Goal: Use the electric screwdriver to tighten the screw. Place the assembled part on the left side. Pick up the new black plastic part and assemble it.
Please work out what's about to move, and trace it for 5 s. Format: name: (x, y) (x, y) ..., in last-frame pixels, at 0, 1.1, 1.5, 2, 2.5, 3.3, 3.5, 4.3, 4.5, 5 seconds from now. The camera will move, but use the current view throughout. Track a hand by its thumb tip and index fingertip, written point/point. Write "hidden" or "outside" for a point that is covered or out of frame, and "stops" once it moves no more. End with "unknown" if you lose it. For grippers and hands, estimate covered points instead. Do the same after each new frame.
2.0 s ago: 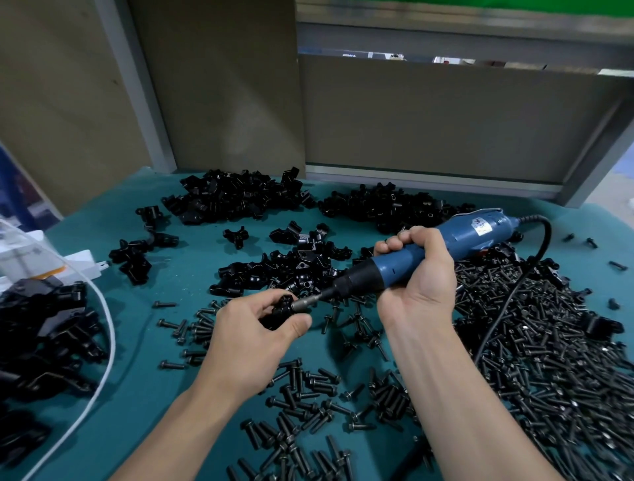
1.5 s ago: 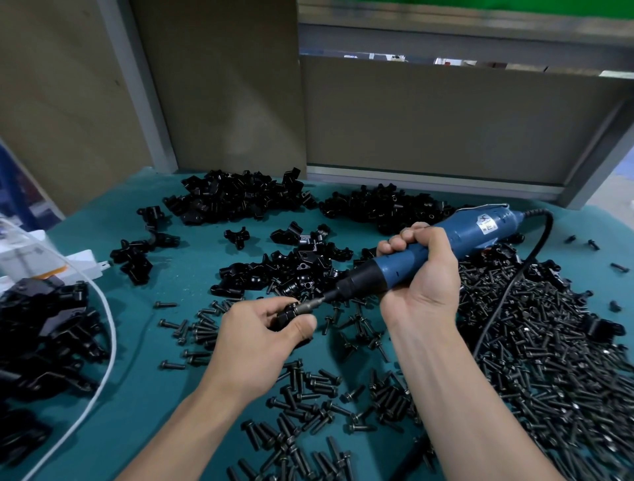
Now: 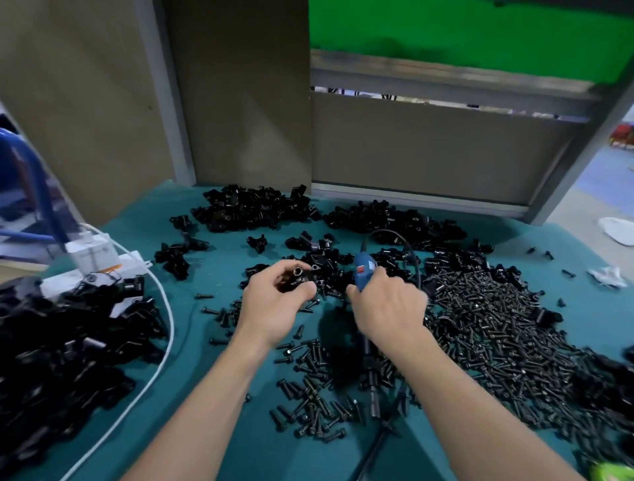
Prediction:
black plastic bracket: hidden hidden hidden (274, 280) (310, 277) (299, 290) (295, 290) (286, 301) (285, 304) (281, 309)
small black plastic clamp cap: hidden hidden hidden hidden hidden hidden hidden (306, 272) (304, 275) (287, 285)
left hand: (313, 283)/(314, 266) (34, 352)/outside (158, 310)/(147, 262) (263, 287)/(277, 271) (307, 284)/(317, 267) (300, 290)/(309, 278) (298, 290)/(309, 278) (290, 309)/(302, 307) (287, 312)/(293, 309) (284, 312)/(304, 287)
right hand: (354, 279)/(380, 283) (58, 311)/(56, 303) (216, 271)/(210, 254) (286, 282)/(274, 279) (308, 284)/(309, 268) (353, 246)/(346, 251) (346, 249)/(342, 250) (307, 278)/(301, 268) (307, 270)/(301, 268) (292, 300)/(280, 276)

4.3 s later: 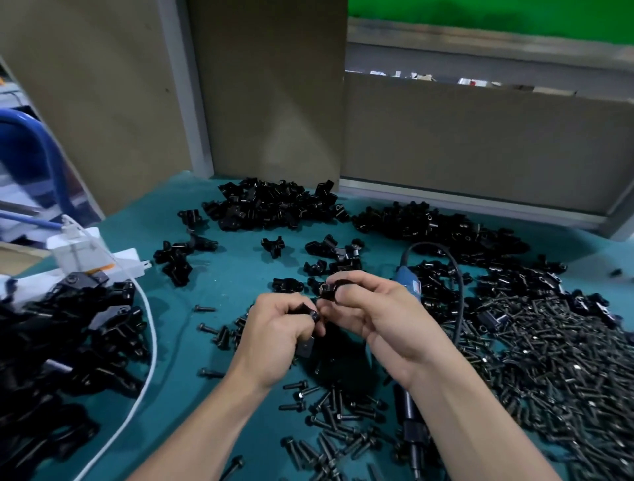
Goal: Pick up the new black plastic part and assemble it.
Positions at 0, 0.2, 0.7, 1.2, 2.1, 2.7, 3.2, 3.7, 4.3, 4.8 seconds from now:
black plastic bracket: (303, 327) (302, 330) (297, 337) (294, 338) (329, 316) (307, 304) (291, 296) (299, 301) (311, 307) (314, 312)
small black plastic clamp cap: (332, 291) (328, 295) (305, 308) (307, 311) (338, 303) (315, 290) (297, 285) (306, 288) (320, 296) (325, 304)
dark metal screw: hidden hidden hidden hidden hidden hidden hidden hidden (353, 301) (336, 301)
left hand: (308, 339)/(323, 338) (304, 342)/(312, 337) (300, 343)/(327, 309) (295, 341)/(339, 300) (340, 318)/(345, 291) (312, 291)/(313, 280) (295, 281)/(294, 274) (308, 290)/(302, 275) (322, 304)/(317, 279) (330, 314)/(320, 281)
right hand: (333, 298)/(325, 285) (333, 288)/(326, 286) (311, 327)/(298, 295) (318, 330)/(300, 296) (332, 316)/(333, 258) (326, 326)/(330, 297) (353, 368)/(337, 371) (367, 360)/(355, 353) (365, 309)/(341, 306) (341, 303)/(340, 302)

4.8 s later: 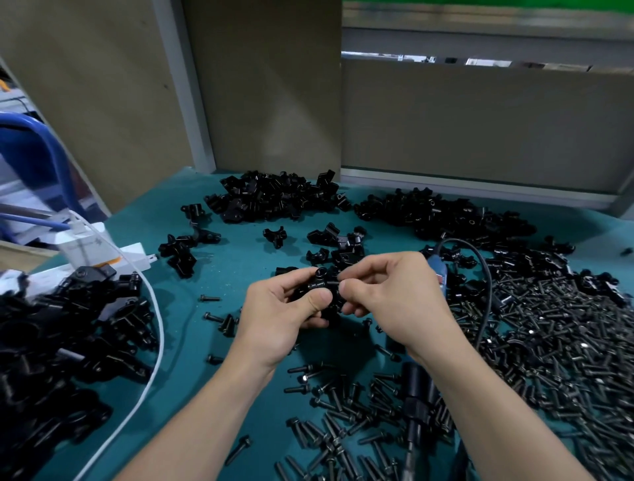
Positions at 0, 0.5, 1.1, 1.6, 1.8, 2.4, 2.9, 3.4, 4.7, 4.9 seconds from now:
black plastic bracket: (315, 297) (316, 298) (313, 298) (326, 294) (321, 292) (317, 293) (315, 296) (313, 296) (294, 283) (305, 284)
small black plastic clamp cap: (326, 289) (328, 289) (328, 289) (333, 282) (328, 279) (326, 283) (327, 285) (325, 286) (298, 271) (312, 275)
dark metal screw: (337, 285) (339, 288) (339, 288) (342, 271) (338, 271) (323, 272) (332, 275) (329, 280) (291, 262) (302, 264)
left hand: (331, 297)/(321, 267) (333, 297)/(324, 270) (335, 301)/(326, 273) (336, 287)/(345, 271) (330, 283)/(341, 265) (335, 294)/(336, 269) (332, 296)/(326, 270) (325, 296)/(318, 268) (311, 284)/(311, 278) (321, 286)/(321, 271)
right hand: (342, 287)/(341, 286) (346, 283)/(344, 291) (348, 284)/(342, 293) (350, 274)/(351, 269) (345, 276)/(347, 262) (328, 270)/(342, 298) (337, 270)/(342, 300) (334, 281)/(334, 291) (333, 310)/(339, 308) (352, 280)/(347, 272)

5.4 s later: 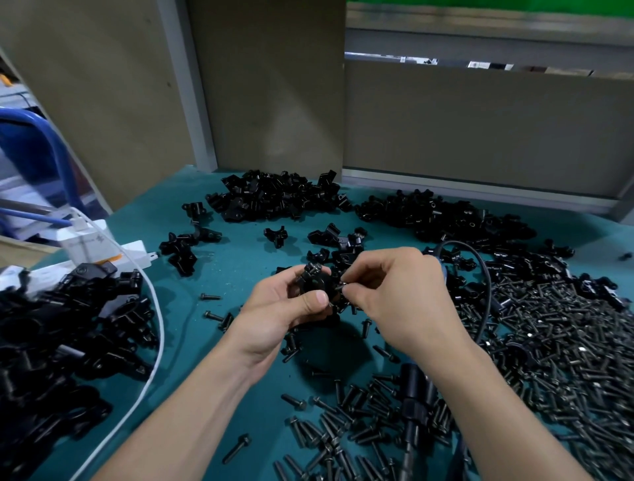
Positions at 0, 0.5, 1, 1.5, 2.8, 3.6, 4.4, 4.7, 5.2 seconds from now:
black plastic bracket: (313, 291) (316, 293) (314, 293) (320, 289) (290, 281) (296, 283) (317, 289) (318, 293) (320, 294)
small black plastic clamp cap: (322, 283) (325, 286) (323, 286) (329, 282) (297, 271) (304, 274) (325, 283) (328, 287) (331, 289)
dark metal screw: (313, 270) (318, 273) (317, 273) (320, 269) (289, 260) (295, 264) (317, 272) (321, 277) (323, 278)
dark metal screw: hidden hidden hidden hidden hidden (339, 308) (340, 289) (343, 295) (346, 296)
left hand: (332, 298)/(330, 274) (333, 302)/(337, 280) (334, 305)/(337, 276) (335, 299)/(339, 272) (305, 271)/(308, 265) (313, 277)/(315, 271) (346, 299)/(337, 283) (339, 305)/(340, 290) (342, 304)/(341, 290)
right hand: (342, 285)/(343, 287) (346, 298)/(345, 296) (340, 287)/(350, 300) (344, 275)/(351, 293) (362, 357)/(362, 346) (356, 316)/(335, 313) (341, 295)/(347, 292) (339, 299)/(349, 308) (352, 291)/(348, 300)

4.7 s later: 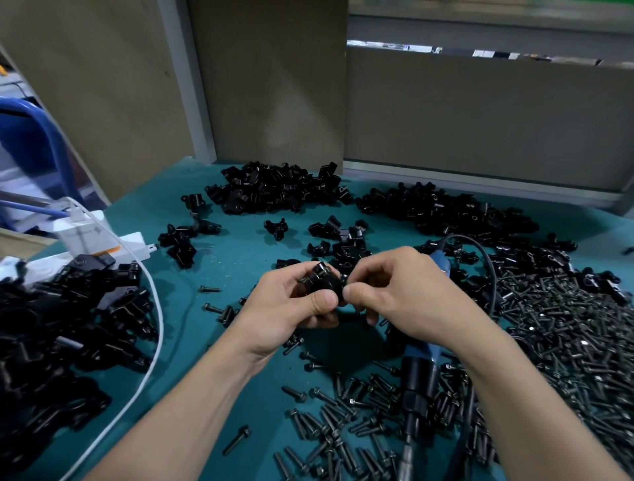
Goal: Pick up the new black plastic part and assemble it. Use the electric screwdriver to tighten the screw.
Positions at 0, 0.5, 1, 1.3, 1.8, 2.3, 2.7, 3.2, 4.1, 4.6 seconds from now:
blue electric screwdriver: (425, 326) (425, 326) (425, 326) (425, 326) (425, 326) (425, 326) (425, 326) (442, 321) (451, 240) (444, 241)
black plastic bracket: (319, 286) (321, 286) (319, 289) (320, 288) (318, 287) (316, 287) (311, 285) (312, 291) (310, 292) (308, 294)
dark metal screw: (322, 269) (324, 270) (324, 272) (325, 271) (322, 269) (322, 270) (316, 268) (325, 277) (332, 280) (326, 282)
dark metal screw: (344, 288) (347, 288) (338, 280) (340, 282) (339, 282) (337, 278) (330, 283) (333, 291) hidden hidden
left hand: (341, 297)/(341, 282) (343, 297)/(342, 282) (343, 299)/(341, 286) (342, 301)/(342, 285) (341, 295)/(337, 281) (341, 296)/(338, 283) (335, 292)/(331, 282) (340, 301)/(333, 275) (338, 298)/(325, 276) (335, 302)/(330, 285)
right hand: (340, 291)/(350, 301) (353, 283)/(349, 292) (336, 280)/(356, 310) (340, 280)/(354, 305) (340, 273)/(348, 295) (338, 273)/(355, 304) (367, 250)/(383, 290) (412, 304)/(432, 308) (443, 208)/(460, 215) (433, 209)/(449, 216)

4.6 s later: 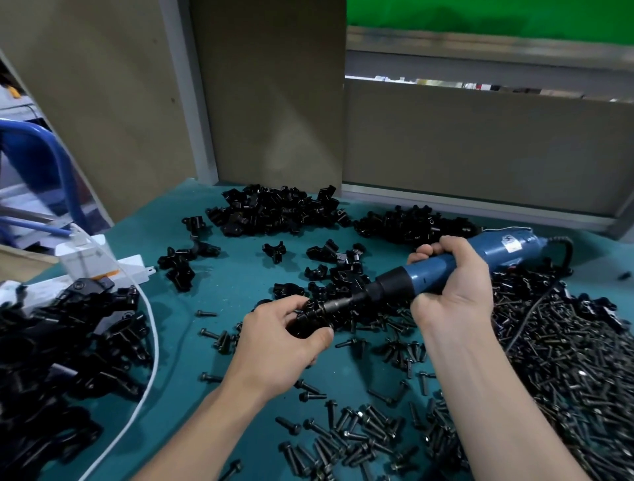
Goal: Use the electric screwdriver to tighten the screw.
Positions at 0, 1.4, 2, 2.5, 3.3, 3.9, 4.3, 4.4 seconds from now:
blue electric screwdriver: (438, 271) (441, 264) (453, 266) (443, 269) (429, 274) (426, 277) stops
black plastic bracket: (304, 321) (307, 328) (305, 330) (299, 328) (291, 322) stops
small black plastic clamp cap: (315, 314) (317, 322) (320, 318) (314, 316) (304, 314) stops
dark metal screw: (322, 308) (320, 314) (314, 308) (307, 301) (301, 303) stops
dark metal screw: hidden hidden (334, 322) (326, 322) (317, 326) hidden hidden hidden
left hand: (330, 329)/(326, 312) (332, 343)/(326, 341) (313, 329)/(315, 334) (315, 326)/(315, 330) (306, 327)/(296, 307) (307, 327)/(297, 296) (306, 328)/(302, 313) (309, 327)/(308, 330)
right hand: (427, 238)/(443, 245) (429, 233)/(444, 229) (443, 234)/(452, 225) (433, 236)/(444, 231) (415, 244)/(431, 247) (409, 247)/(427, 251) stops

